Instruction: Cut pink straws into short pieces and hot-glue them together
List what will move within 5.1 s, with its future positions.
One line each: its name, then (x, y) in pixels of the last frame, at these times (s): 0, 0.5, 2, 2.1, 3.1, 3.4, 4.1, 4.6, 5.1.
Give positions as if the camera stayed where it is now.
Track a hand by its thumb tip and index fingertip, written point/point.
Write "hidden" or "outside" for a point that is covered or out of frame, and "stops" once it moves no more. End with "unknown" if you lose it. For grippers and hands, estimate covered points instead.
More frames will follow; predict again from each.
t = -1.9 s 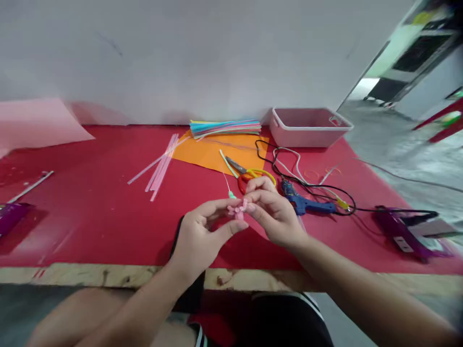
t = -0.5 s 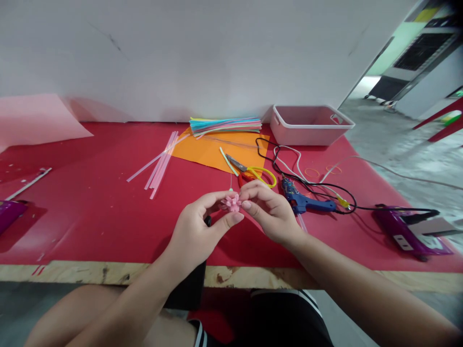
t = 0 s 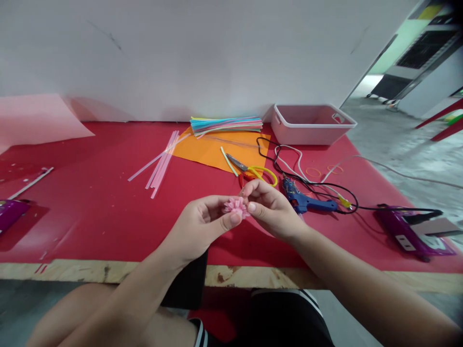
pink straw flower with thin stem: (237, 206) (238, 206) (239, 207) (238, 207) (242, 214) (243, 217) (238, 207) (239, 209) (240, 213)
left hand: (245, 212)/(243, 203) (247, 212)/(243, 203) (247, 222)/(239, 203) (246, 221)/(239, 203) (242, 224)/(244, 212) (241, 223)/(246, 216) (248, 222)/(239, 207) (248, 224)/(239, 208) (247, 226)/(243, 213)
right hand: (247, 207)/(246, 198) (249, 201)/(250, 199) (253, 198)/(246, 198) (251, 200)/(246, 199) (251, 207)/(253, 201) (251, 209)/(254, 204) (244, 212)/(242, 207) (246, 207)/(245, 207) (244, 209)/(243, 203)

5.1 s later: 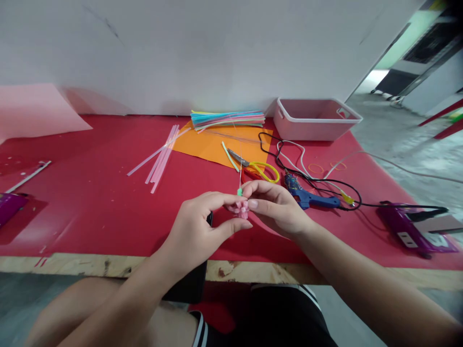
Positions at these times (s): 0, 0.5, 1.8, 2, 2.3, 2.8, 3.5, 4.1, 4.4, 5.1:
pink straw flower with thin stem: (242, 208) (237, 192) (237, 198) (236, 200) (238, 199) stops
left hand: (250, 222)/(245, 208) (226, 182)/(236, 189) (249, 210)/(240, 189) (248, 207)/(242, 190) (247, 207)/(239, 190) (252, 211)/(243, 194) (248, 207)/(239, 189) (248, 209)/(241, 193) (249, 207)/(238, 190) (248, 211)/(236, 195)
right hand: (247, 205)/(245, 198) (273, 176)/(252, 186) (246, 201)/(247, 192) (247, 200)/(245, 197) (250, 198)/(248, 197) (251, 200)/(250, 206) (248, 200)/(248, 201) (246, 202)/(248, 206) (255, 193)/(251, 194) (248, 201)/(249, 201)

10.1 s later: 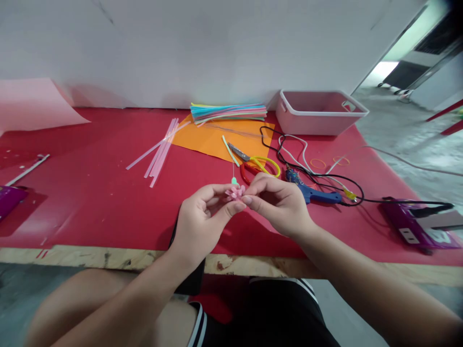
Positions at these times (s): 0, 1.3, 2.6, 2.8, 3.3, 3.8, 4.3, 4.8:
pink straw flower with thin stem: (236, 193) (245, 201) (244, 202) (242, 204) (239, 200) (247, 191) (238, 189) (240, 191)
left hand: (250, 210)/(238, 192) (255, 211)/(242, 201) (250, 216)/(242, 201) (248, 215)/(241, 202) (249, 214)/(243, 205) (228, 176)/(240, 189) (249, 200)/(243, 187) (252, 203)/(247, 190)
right hand: (241, 199)/(245, 201) (250, 190)/(253, 196) (251, 201)/(251, 204) (248, 202)/(250, 207) (248, 197)/(248, 196) (251, 185)/(247, 193) (245, 190)/(246, 192) (243, 192)/(247, 200)

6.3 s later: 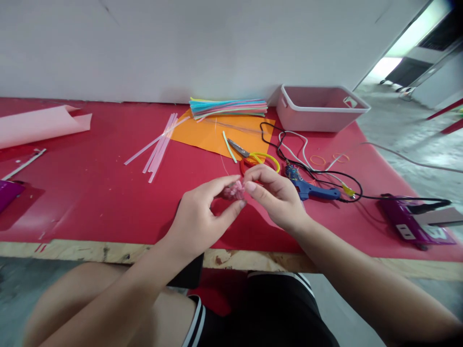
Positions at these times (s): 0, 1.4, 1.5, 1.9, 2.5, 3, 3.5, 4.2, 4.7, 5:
left hand: (244, 201)/(239, 180) (237, 207)/(239, 195) (237, 208)/(239, 194) (242, 204)/(238, 186) (242, 203)/(240, 187) (245, 203)/(241, 187) (245, 197)/(240, 186) (244, 201)/(241, 189) stops
right hand: (244, 184)/(246, 191) (241, 191)/(244, 199) (242, 191)/(246, 198) (244, 193)/(247, 195) (247, 195)/(249, 193) (248, 187)/(247, 186) (249, 182)/(246, 184) (248, 188)/(248, 193) stops

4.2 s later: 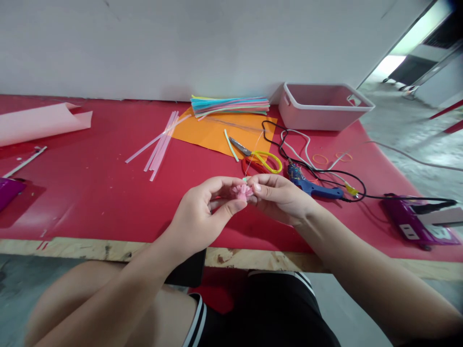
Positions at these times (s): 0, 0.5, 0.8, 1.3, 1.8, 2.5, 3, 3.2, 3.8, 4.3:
pink straw flower with thin stem: (243, 191) (244, 191) (244, 193) (238, 180) (242, 186) (243, 192) (244, 185) (244, 187) (244, 190) (242, 175)
left hand: (246, 200)/(243, 188) (250, 199)/(245, 187) (248, 199)/(243, 188) (242, 180)/(241, 176) (254, 197)/(243, 183) (252, 205)/(247, 184) (249, 190)/(247, 178) (252, 192)/(247, 181) (253, 200)/(248, 187) (212, 157)/(238, 167)
right hand: (251, 187)/(250, 192) (253, 187)/(252, 193) (251, 187)/(251, 194) (254, 182)/(249, 177) (248, 182)/(250, 187) (251, 186)/(252, 190) (255, 184)/(255, 184) (253, 186)/(255, 189) (250, 187)/(252, 189) (267, 164)/(251, 168)

